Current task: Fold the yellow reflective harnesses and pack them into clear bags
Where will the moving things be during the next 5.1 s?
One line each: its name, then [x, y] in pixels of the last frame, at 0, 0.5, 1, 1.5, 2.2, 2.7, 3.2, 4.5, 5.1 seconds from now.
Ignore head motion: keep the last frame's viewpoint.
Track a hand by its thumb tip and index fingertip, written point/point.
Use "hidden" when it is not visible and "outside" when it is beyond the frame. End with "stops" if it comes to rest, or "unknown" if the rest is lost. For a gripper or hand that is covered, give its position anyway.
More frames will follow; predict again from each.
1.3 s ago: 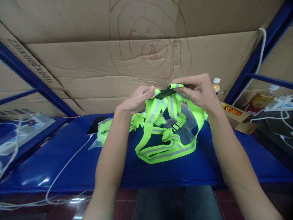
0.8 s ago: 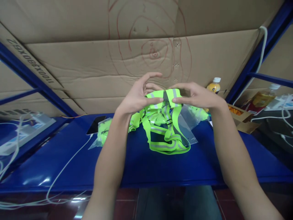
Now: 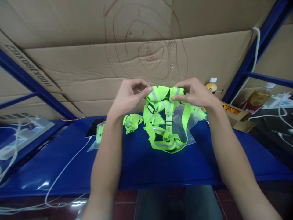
yellow reflective harness: [167, 115] [166, 116] [162, 112] [165, 109] [160, 108] [160, 101] [162, 108] [163, 98] [159, 99]
left hand: [158, 89]/[151, 92] [162, 88]/[156, 100] [157, 96]/[153, 86] [164, 98]/[158, 100] [163, 100]/[159, 89] [159, 94]/[156, 91] [167, 90]/[162, 96] [161, 84]/[161, 93] [161, 108]/[160, 87]
right hand: [169, 100]/[172, 98] [167, 101]/[169, 98] [161, 97]/[155, 89] [170, 95]/[172, 96] [167, 105]/[173, 105] [163, 101]/[155, 94] [164, 108]/[169, 106] [164, 102]/[169, 96] [160, 114]/[154, 96]

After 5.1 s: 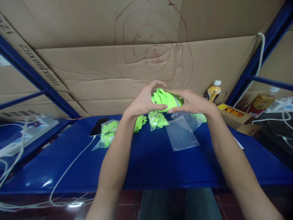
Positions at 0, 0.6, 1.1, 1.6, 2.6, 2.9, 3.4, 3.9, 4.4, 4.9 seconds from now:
yellow reflective harness: [166, 100] [172, 100] [168, 99] [174, 123] [171, 119] [174, 119] [167, 120] [169, 130] [168, 135] [172, 134]
left hand: [167, 109]/[167, 88] [172, 95]/[170, 100] [170, 95]/[167, 96] [178, 135]/[173, 115] [172, 120]/[168, 118] [175, 124]/[168, 116] [172, 121]/[167, 119] [173, 129]/[168, 124] [166, 131]/[173, 119] [166, 130]/[174, 117]
right hand: [166, 115]/[160, 97] [172, 108]/[180, 101] [171, 109]/[166, 92] [172, 131]/[171, 116] unknown

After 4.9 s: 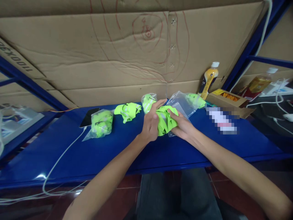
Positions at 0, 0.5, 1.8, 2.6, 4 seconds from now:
yellow reflective harness: [167, 119] [168, 111] [167, 113] [165, 115] [169, 115]
left hand: [159, 114]/[168, 101] [166, 107]/[164, 105] [169, 108]/[164, 104] [164, 110]/[166, 104] [156, 109]/[162, 99]
right hand: [167, 109]/[165, 108] [169, 105]/[172, 102] [168, 104]/[172, 110] [166, 105]/[163, 108] [167, 114]/[164, 108]

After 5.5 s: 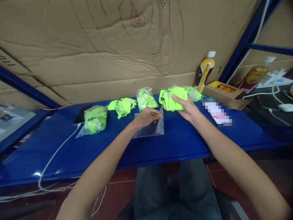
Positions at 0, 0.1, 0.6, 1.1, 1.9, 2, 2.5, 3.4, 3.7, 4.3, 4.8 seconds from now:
yellow reflective harness: [173, 99] [172, 101] [170, 105] [170, 106] [166, 105] [164, 108] [162, 109] [159, 111] [158, 112] stops
clear zip bag: [150, 125] [150, 125] [144, 117] [144, 116] [143, 110] [142, 113] [140, 113] [141, 115] [138, 115] [137, 110] [142, 112]
left hand: [164, 116]/[160, 122] [164, 116]/[161, 120] [159, 111]/[156, 112] [158, 113]/[159, 112] [159, 118]/[156, 96] [160, 119]/[157, 98] [162, 119]/[156, 100] [159, 120]/[157, 100] [158, 118]/[158, 99] [157, 117]/[158, 100] [158, 118]/[156, 100]
right hand: [171, 94]/[173, 92] [170, 98]/[170, 94] [163, 107]/[167, 101] [162, 106]/[167, 101] [160, 105]/[163, 100] [158, 108]/[162, 101] [156, 112]/[159, 102] [157, 113]/[159, 106] [156, 114]/[160, 113] [155, 113]/[156, 108] [157, 114]/[158, 104]

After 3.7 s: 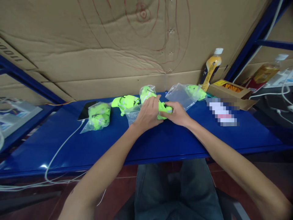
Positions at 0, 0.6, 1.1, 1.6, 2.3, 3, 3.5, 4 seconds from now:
yellow reflective harness: [161, 110] [161, 108] [160, 108] [147, 112] [142, 114] [154, 113] [156, 114] [158, 113]
clear zip bag: [142, 113] [141, 108] [146, 110] [146, 112] [143, 113] [154, 109] [156, 111] [158, 110]
left hand: [161, 117]/[161, 97] [160, 115]/[162, 99] [161, 116]/[159, 98] [162, 116]/[162, 101] [162, 112]/[160, 97] [160, 100]/[154, 103] [149, 89]/[150, 94] [151, 92]/[149, 95]
right hand: [159, 112]/[164, 111] [159, 111]/[160, 107] [161, 112]/[162, 102] [162, 117]/[160, 115] [160, 115]/[160, 113] [162, 81]/[164, 85] [158, 95]/[160, 96] [164, 91]/[166, 92]

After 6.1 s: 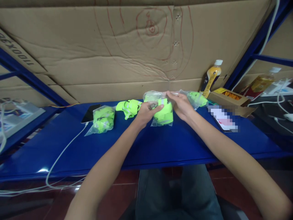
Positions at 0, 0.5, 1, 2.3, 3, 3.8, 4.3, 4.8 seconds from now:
yellow reflective harness: [163, 113] [157, 106] [153, 87] [164, 101] stops
clear zip bag: [162, 110] [155, 103] [152, 85] [164, 100] stops
clear zip bag: [184, 98] [184, 98] [184, 98] [185, 98] [166, 113] [162, 106] [167, 109] [166, 114]
left hand: [165, 105]/[161, 105] [154, 96]/[153, 98] [143, 98]/[143, 95] [159, 110]/[159, 100] [163, 112]/[159, 112] [170, 115]/[153, 90] [169, 124]/[164, 95] [173, 122]/[169, 114]
right hand: [163, 94]/[165, 96] [155, 110]/[157, 105] [149, 88]/[155, 88] [189, 96]/[190, 93] [187, 95]/[189, 94] [166, 109]/[171, 109] [167, 110]/[169, 110] [166, 114]/[171, 113]

